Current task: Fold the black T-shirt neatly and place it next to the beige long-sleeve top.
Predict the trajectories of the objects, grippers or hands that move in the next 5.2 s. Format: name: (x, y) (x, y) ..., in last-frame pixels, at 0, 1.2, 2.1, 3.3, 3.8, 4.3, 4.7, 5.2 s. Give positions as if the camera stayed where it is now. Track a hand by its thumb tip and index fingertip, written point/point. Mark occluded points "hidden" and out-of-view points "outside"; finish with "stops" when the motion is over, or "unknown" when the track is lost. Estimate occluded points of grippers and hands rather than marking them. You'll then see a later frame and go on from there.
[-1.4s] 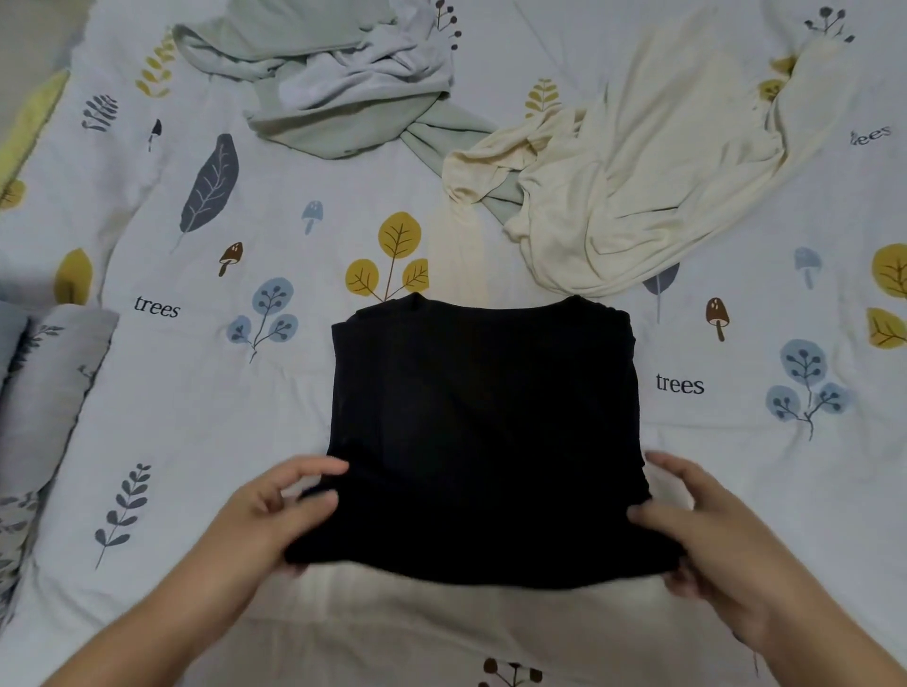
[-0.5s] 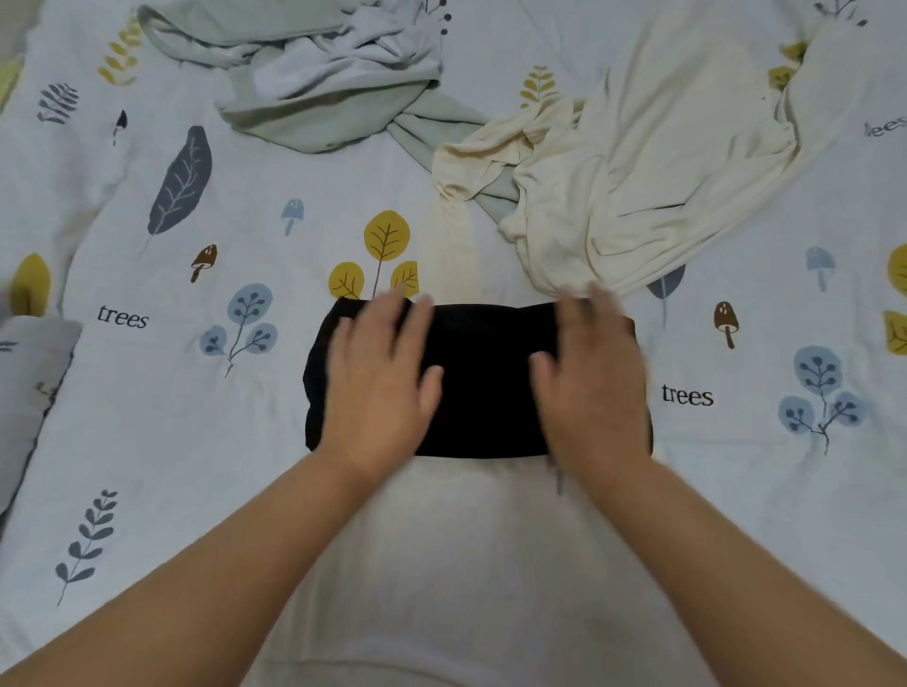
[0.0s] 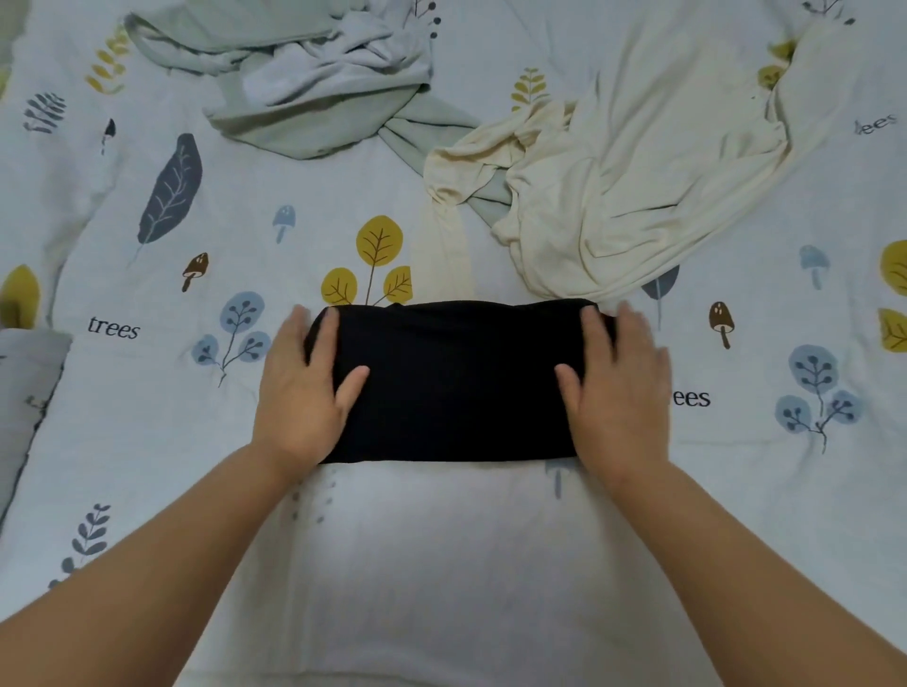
black T-shirt: (465, 382) (466, 357) (7, 297) outside outside outside outside outside
right hand: (561, 360)/(593, 304) (798, 368)/outside unknown

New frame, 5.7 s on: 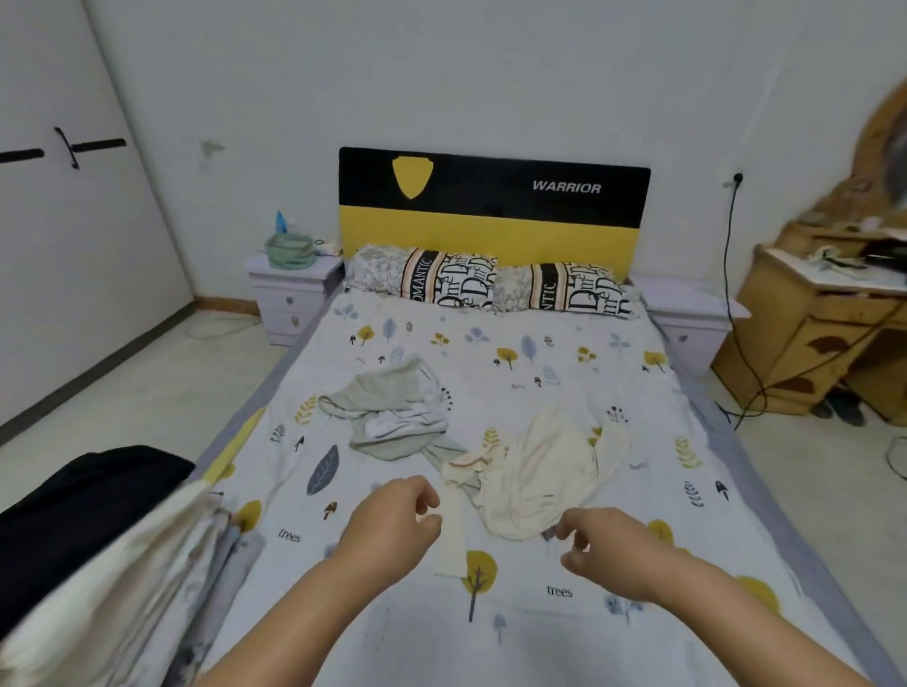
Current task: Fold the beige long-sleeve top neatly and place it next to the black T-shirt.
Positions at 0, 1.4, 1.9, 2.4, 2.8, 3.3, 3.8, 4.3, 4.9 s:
beige long-sleeve top: (539, 470) (538, 474) (523, 482) (512, 471) (552, 398) (507, 409) (481, 397) (456, 483) (491, 507)
left hand: (436, 503)/(438, 492) (502, 520)/(504, 504) (486, 519)/(494, 514) (550, 397)/(569, 384) (531, 402)/(524, 388) (473, 177)/(484, 195) (570, 102)/(580, 123) (378, 299)/(366, 280) (316, 307)/(322, 324)
right hand: (556, 546)/(550, 524) (541, 520)/(534, 512) (507, 563)/(524, 550) (522, 439)/(524, 427) (590, 293)/(583, 275) (625, 390)/(615, 376) (553, 332)/(610, 259) (573, 361)/(594, 354) (737, 343)/(734, 376)

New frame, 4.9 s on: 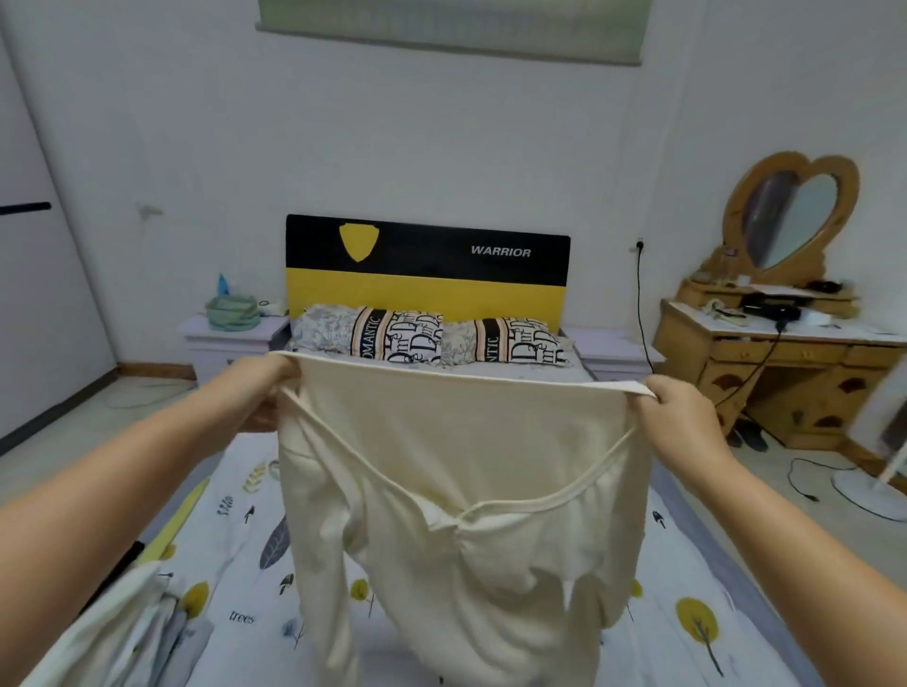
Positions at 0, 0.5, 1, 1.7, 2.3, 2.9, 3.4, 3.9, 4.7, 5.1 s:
beige long-sleeve top: (461, 545) (473, 593) (458, 590) (449, 573) (418, 678) (417, 666) (412, 686) (424, 681) outside outside
left hand: (299, 374)/(304, 389) (316, 474)/(302, 429) (267, 365)/(281, 378) (284, 337)/(285, 364) (319, 474)/(313, 494) (353, 544)/(350, 558) (359, 575)/(334, 562) (365, 573)/(343, 548) outside outside
right hand: (639, 388)/(639, 413) (647, 411)/(675, 447) (634, 492)/(631, 484) (636, 367)/(652, 403) (547, 490)/(567, 519) (500, 555)/(496, 561) (490, 590)/(513, 590) (505, 572)/(519, 556) outside outside

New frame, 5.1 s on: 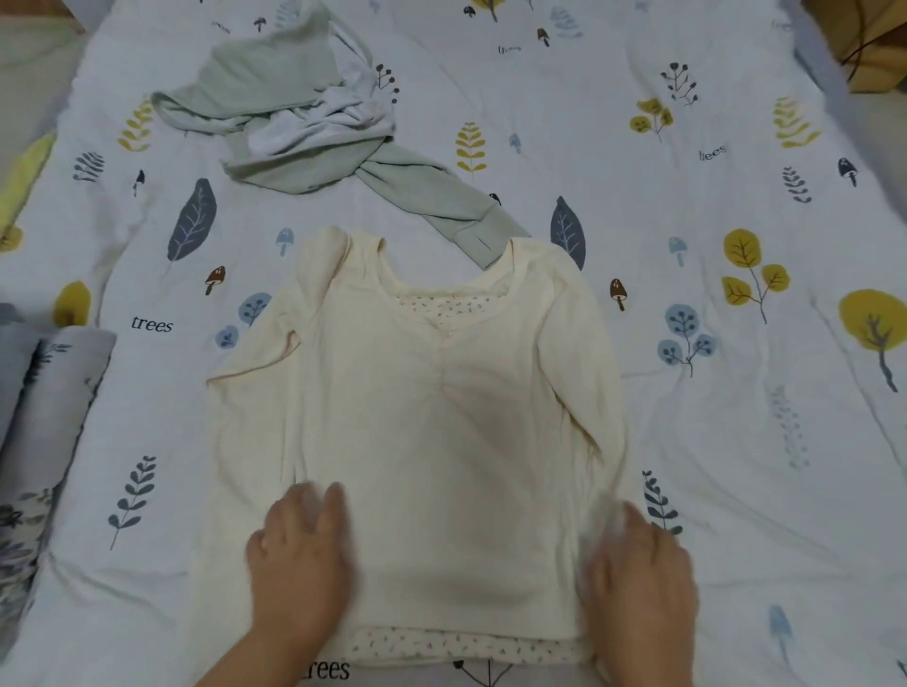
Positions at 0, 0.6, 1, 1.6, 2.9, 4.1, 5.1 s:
beige long-sleeve top: (432, 453) (424, 445) (425, 437) (422, 440) (417, 436) (390, 397) (429, 406)
left hand: (326, 594)/(331, 527) (575, 478)/(605, 511) (376, 509)/(358, 511) (314, 579)/(346, 549) (305, 607)/(306, 579) (327, 394)/(340, 390) (282, 244)/(305, 249)
right hand: (589, 567)/(622, 510) (520, 510)/(518, 470) (420, 520)/(408, 472) (540, 298)/(545, 296) (531, 340)/(540, 337) (426, 475)/(395, 436) (482, 495)/(473, 482)

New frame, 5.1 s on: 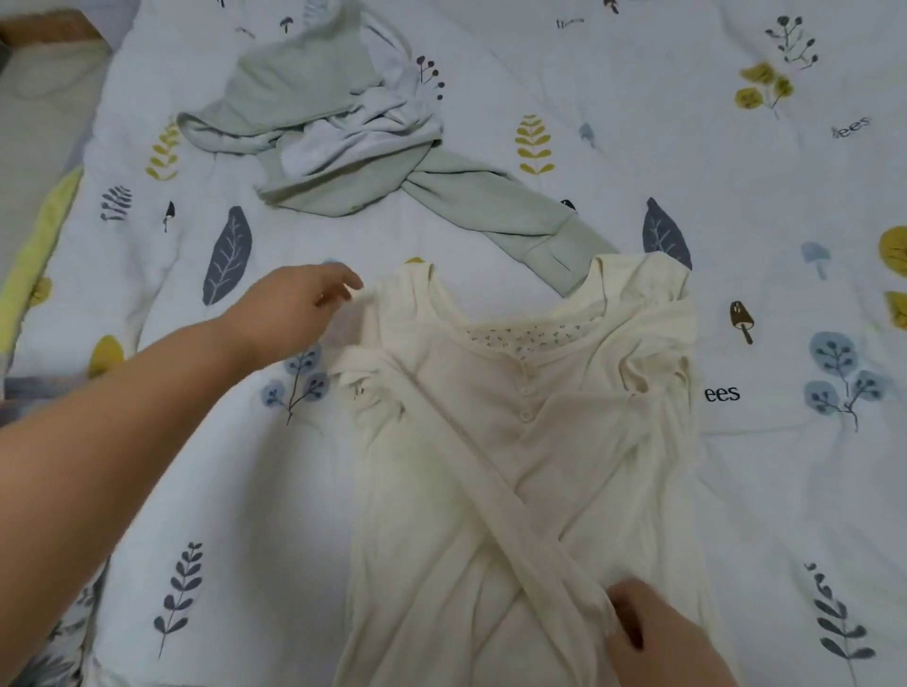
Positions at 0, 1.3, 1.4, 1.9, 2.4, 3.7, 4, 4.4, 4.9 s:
beige long-sleeve top: (522, 489) (511, 471) (515, 475) (519, 481) (522, 519) (536, 531) (542, 527) (531, 499) (539, 496)
left hand: (330, 289)/(357, 291) (332, 267)/(336, 262) (365, 280)/(350, 249) (491, 489)/(469, 442) (359, 675)/(343, 587) (468, 440)/(456, 447) (524, 403)/(520, 412) (559, 476)/(549, 499) (532, 517)/(509, 485)
right hand: (595, 602)/(582, 583) (639, 624)/(640, 588) (642, 633)/(638, 597) (592, 567)/(597, 526) outside/(710, 586) (597, 635)/(636, 662) (698, 496)/(682, 480) (679, 338)/(669, 339) (675, 296)/(695, 262)

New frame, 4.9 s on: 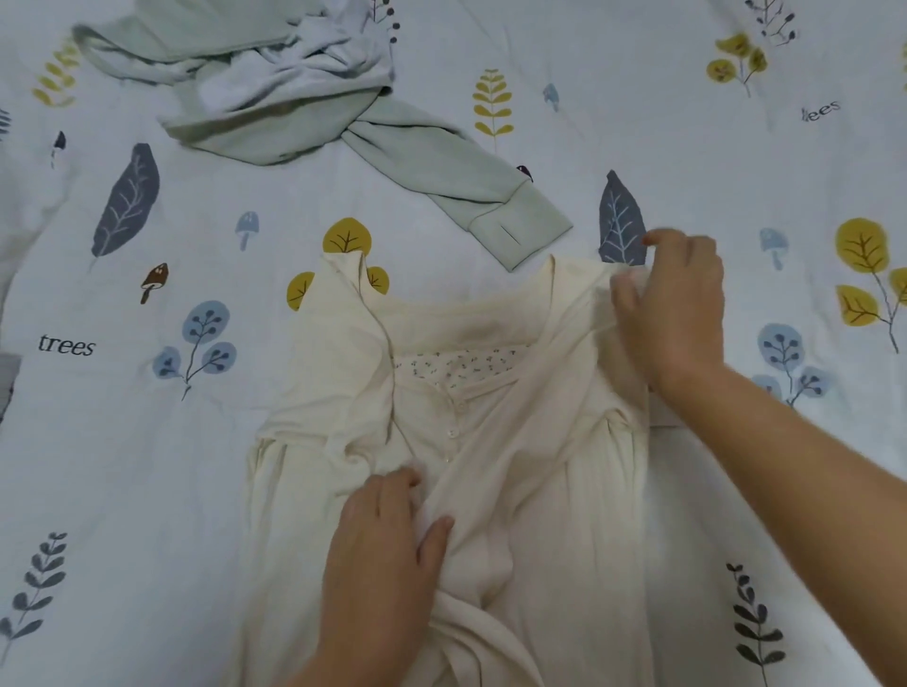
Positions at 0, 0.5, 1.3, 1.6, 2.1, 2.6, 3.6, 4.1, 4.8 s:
beige long-sleeve top: (461, 489) (457, 513) (446, 566) (442, 568) (440, 549) (443, 535) (437, 539) (441, 540) (446, 548)
left hand: (450, 512)/(428, 476) (425, 661)/(379, 661) outside (268, 545)/(300, 505) (357, 343)/(358, 348) (364, 352)/(375, 359) (341, 327)/(317, 322) (322, 307)/(311, 304) outside
right hand: (624, 275)/(648, 240) (525, 469)/(538, 487) (495, 654)/outside outside/(544, 642) outside outside outside outside outside/(634, 677)

